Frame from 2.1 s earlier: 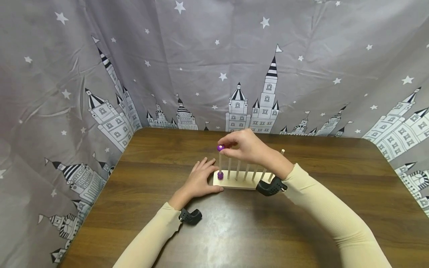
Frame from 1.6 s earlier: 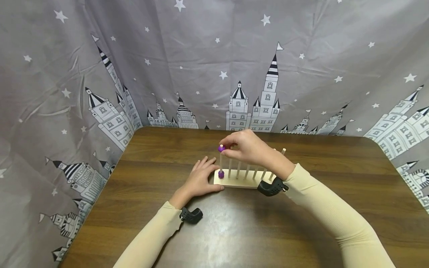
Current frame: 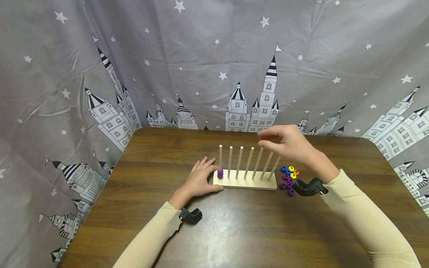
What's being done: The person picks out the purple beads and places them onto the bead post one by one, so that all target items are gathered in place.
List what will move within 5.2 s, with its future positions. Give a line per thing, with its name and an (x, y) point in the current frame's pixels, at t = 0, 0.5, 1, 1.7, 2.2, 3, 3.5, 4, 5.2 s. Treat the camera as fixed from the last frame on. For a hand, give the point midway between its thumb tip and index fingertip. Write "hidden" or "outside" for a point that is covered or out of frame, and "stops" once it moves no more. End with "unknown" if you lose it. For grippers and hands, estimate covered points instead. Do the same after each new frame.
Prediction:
right hand: (251, 140) (283, 147) (293, 170) (286, 186) (283, 186) (282, 190) (282, 190) (283, 187) (286, 186)

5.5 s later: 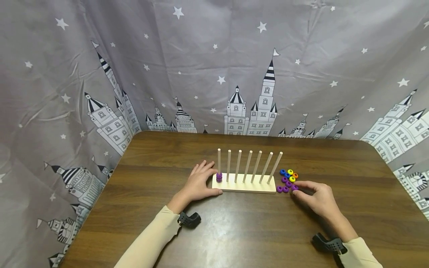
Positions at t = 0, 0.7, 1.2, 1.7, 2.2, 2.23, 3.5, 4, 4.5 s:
purple bead: (295, 188) (295, 182) (292, 169) (292, 153) (283, 144) (282, 144) (224, 143) (218, 147) (220, 149)
right hand: (285, 188) (286, 182) (283, 170) (282, 153) (274, 145) (273, 145) (215, 145) (210, 149) (210, 151)

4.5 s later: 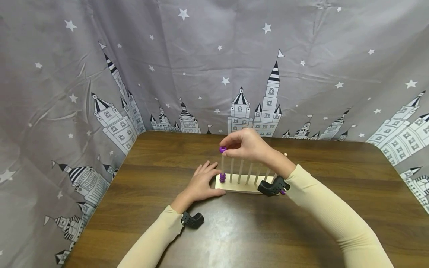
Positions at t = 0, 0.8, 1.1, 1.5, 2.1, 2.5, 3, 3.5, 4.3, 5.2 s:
purple bead: (223, 150) (223, 154) (223, 154) (223, 173) stops
right hand: (214, 152) (214, 155) (215, 155) (215, 155) (215, 154) (226, 149) (260, 145) (282, 153) (285, 185) (282, 189)

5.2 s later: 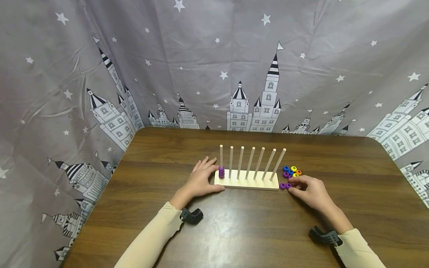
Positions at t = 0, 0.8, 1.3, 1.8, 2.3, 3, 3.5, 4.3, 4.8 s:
purple bead: (288, 186) (289, 186) (289, 186) (292, 184) (292, 181) (291, 178) (293, 169) (293, 148) (283, 134)
right hand: (281, 185) (280, 186) (279, 186) (282, 184) (283, 181) (282, 179) (283, 169) (283, 149) (271, 136)

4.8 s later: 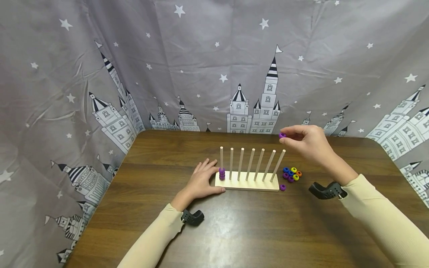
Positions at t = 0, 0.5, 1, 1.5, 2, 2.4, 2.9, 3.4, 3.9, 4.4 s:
purple bead: (282, 136) (257, 131) (241, 132) (228, 137) (221, 144) (221, 146) (221, 148) (221, 150) (222, 168) (222, 168)
right hand: (271, 137) (248, 133) (232, 134) (218, 139) (213, 146) (213, 147) stops

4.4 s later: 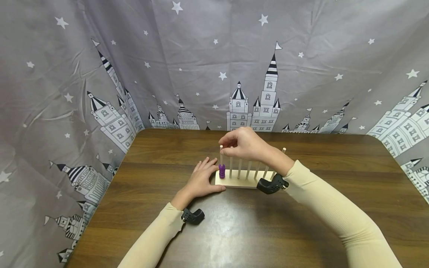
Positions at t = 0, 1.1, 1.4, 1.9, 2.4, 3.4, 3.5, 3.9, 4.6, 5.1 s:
right hand: (213, 149) (246, 136) (259, 138) (271, 142) (276, 165) (276, 185) stops

